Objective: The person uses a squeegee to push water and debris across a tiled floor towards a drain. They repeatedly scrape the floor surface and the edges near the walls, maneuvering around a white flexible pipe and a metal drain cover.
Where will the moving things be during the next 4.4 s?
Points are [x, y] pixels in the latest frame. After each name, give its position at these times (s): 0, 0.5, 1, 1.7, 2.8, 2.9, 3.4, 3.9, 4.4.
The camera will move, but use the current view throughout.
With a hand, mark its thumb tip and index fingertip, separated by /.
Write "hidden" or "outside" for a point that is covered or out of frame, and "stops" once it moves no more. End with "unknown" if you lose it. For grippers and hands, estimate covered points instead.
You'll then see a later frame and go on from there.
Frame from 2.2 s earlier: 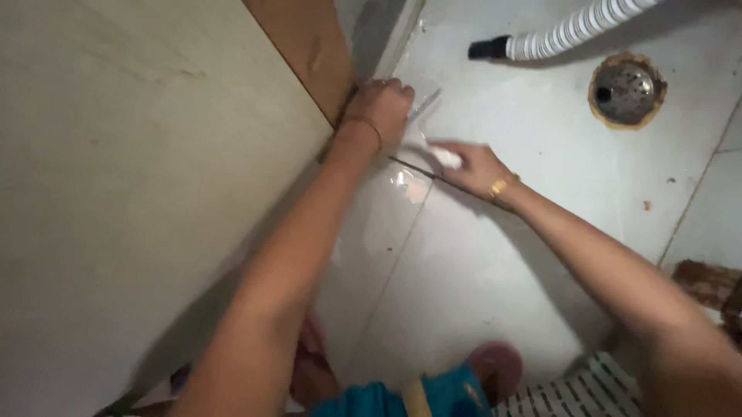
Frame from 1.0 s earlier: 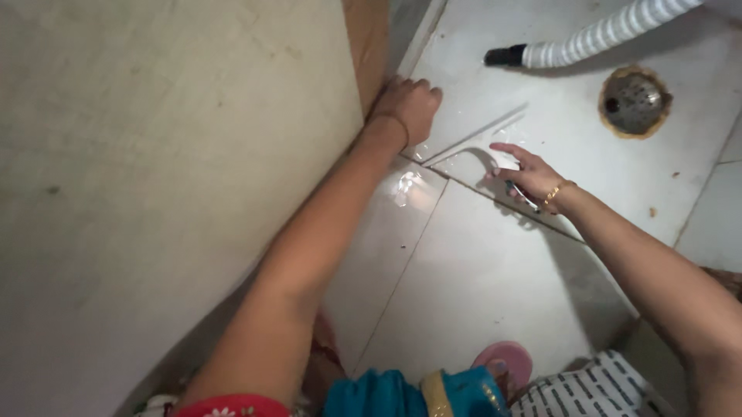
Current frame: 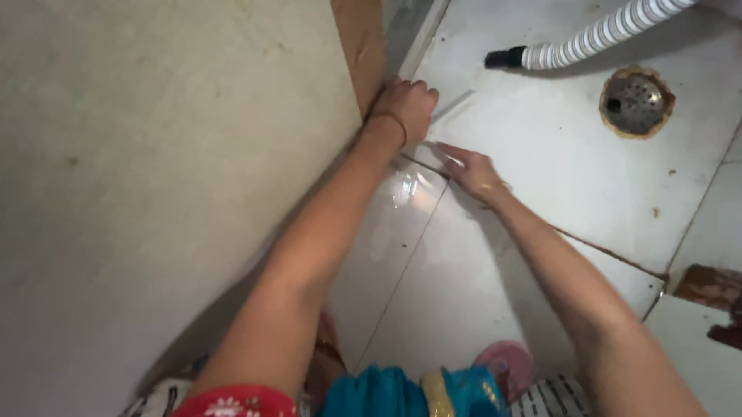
white squeegee with black blade: [438, 137] [413, 146] [493, 140] [543, 51] [465, 137] stops
white corrugated hose with black tip: [594, 39] [594, 39] [594, 39] [594, 39] [690, 52] [723, 47] [724, 13] outside outside
left hand: [416, 113]/[421, 105] [412, 108]/[417, 103] [414, 105]/[416, 99] [423, 104]/[421, 96] [405, 105]/[405, 96] [406, 105]/[405, 95] [411, 108]/[406, 95] [411, 96]/[411, 87] [411, 93]/[412, 88]
right hand: [441, 162]/[436, 142] [426, 170]/[419, 151] [508, 166]/[503, 144] [502, 80]/[531, 63] [574, 144]/[591, 114] [586, 147]/[604, 119] [550, 29]/[579, 13] outside outside

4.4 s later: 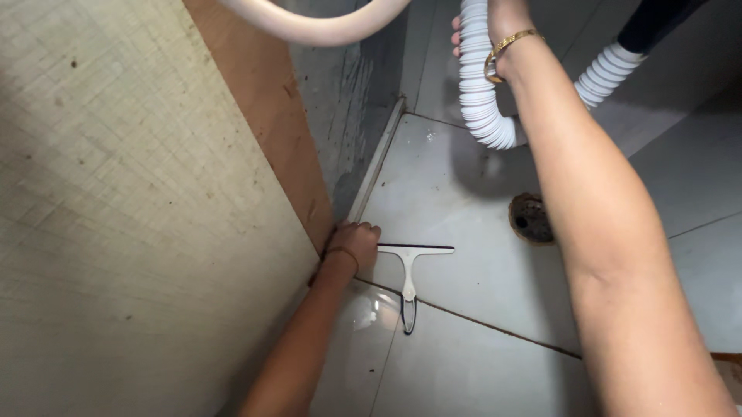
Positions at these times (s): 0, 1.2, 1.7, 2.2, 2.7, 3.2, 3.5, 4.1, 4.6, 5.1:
white corrugated hose with black tip: [492, 130] [486, 139] [612, 165] [595, 177] [616, 181] [597, 178] [619, 180] [611, 177] [608, 178] [588, 184]
left hand: [371, 243]/[371, 240] [372, 246]/[373, 241] [377, 254]/[377, 249] [381, 258]/[377, 251] [384, 259]/[379, 251] [382, 258]/[381, 254] stops
right hand: outside/[462, 13] [473, 11]/[454, 34] [508, 211]/[522, 203] [549, 226]/[554, 212] [577, 235]/[571, 212] [556, 227]/[559, 223] [575, 223]/[577, 220] [565, 221]/[563, 207] [565, 222]/[562, 209] [529, 222]/[535, 217]

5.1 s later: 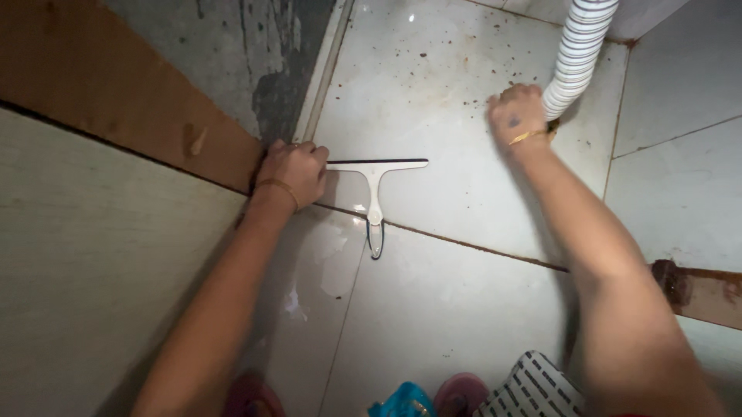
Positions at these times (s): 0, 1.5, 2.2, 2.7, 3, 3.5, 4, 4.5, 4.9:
white squeegee with black blade: [373, 189] [571, 177] [411, 135] stops
white corrugated hose with black tip: [577, 58] [565, 93] [565, 93] [631, 114] [559, 108] [589, 121] [570, 103] [571, 105] [584, 105]
right hand: [497, 110]/[505, 103] [558, 189]/[573, 180] [480, 145]/[496, 155] [604, 148]/[635, 131] [542, 147]/[577, 130] [448, 183]/[449, 146] [559, 138]/[587, 126] [552, 160]/[580, 148] [556, 160]/[584, 150]

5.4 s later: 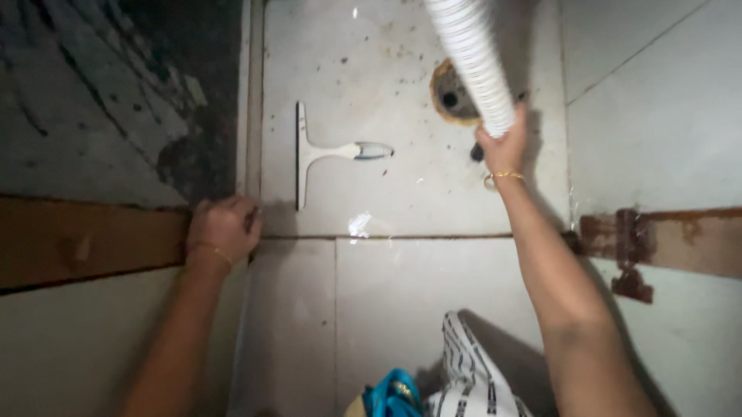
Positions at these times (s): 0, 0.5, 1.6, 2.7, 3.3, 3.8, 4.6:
white corrugated hose with black tip: [473, 64] [448, 69] [451, 53] [498, 39] [496, 47] [484, 51] [454, 51]
right hand: [477, 127]/[504, 102] [464, 124]/[490, 97] [458, 101]/[480, 76] [491, 74]/[508, 58] [479, 81]/[491, 62] [469, 86]/[479, 71] [454, 90]/[479, 59]

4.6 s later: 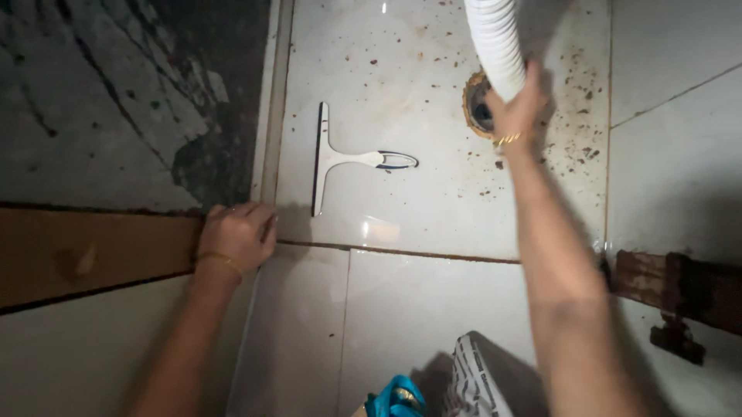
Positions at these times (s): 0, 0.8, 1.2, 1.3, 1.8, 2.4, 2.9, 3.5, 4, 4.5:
white squeegee with black blade: [344, 159] [344, 159] [344, 159] [344, 159] [344, 159] [344, 159] [394, 188] [534, 161] [535, 237] [483, 247]
white corrugated hose with black tip: [496, 46] [475, 19] [488, 34] [479, 23] [537, 35] [502, 63] stops
right hand: [490, 87]/[522, 56] [489, 66]/[512, 40] [485, 88]/[507, 60] [493, 78]/[523, 41] [530, 71]/[554, 48] [369, 189]/[380, 150] [407, 220]/[413, 196] [551, 182]/[569, 162] [530, 287]/[541, 272] [475, 290]/[493, 267]

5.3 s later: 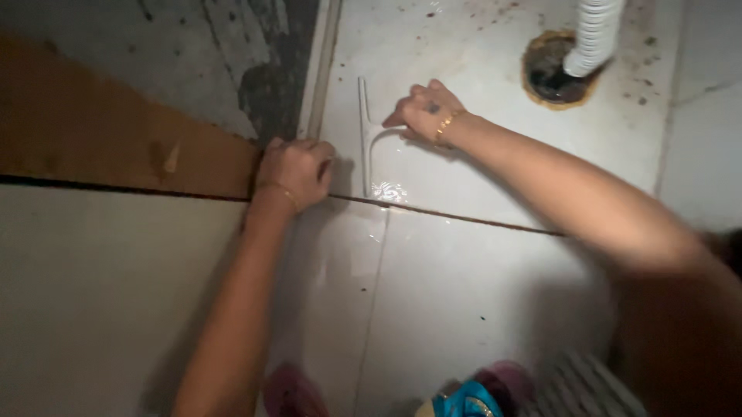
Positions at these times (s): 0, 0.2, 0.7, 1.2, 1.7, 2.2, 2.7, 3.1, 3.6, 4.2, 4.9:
white squeegee with black blade: [381, 130] [369, 104] [357, 29] outside outside [400, 82] [494, 150] [599, 233] [562, 196] [518, 174] [339, 97]
left hand: [326, 166]/[327, 159] [325, 163]/[328, 153] [313, 165]/[316, 153] [309, 165]/[311, 161] [317, 167]/[320, 154] [324, 166]/[324, 158] [318, 163]/[317, 153] [318, 163]/[320, 151] [319, 160]/[321, 153] [316, 163]/[317, 155] [316, 171]/[318, 162]
right hand: [408, 140]/[391, 128] [405, 105]/[383, 96] [389, 42]/[375, 28] outside [432, 14]/outside [438, 96]/[418, 85] [519, 186]/[503, 157] [571, 263]/[587, 246] [541, 224]/[558, 205] [491, 190]/[520, 168] [364, 96]/[348, 92]

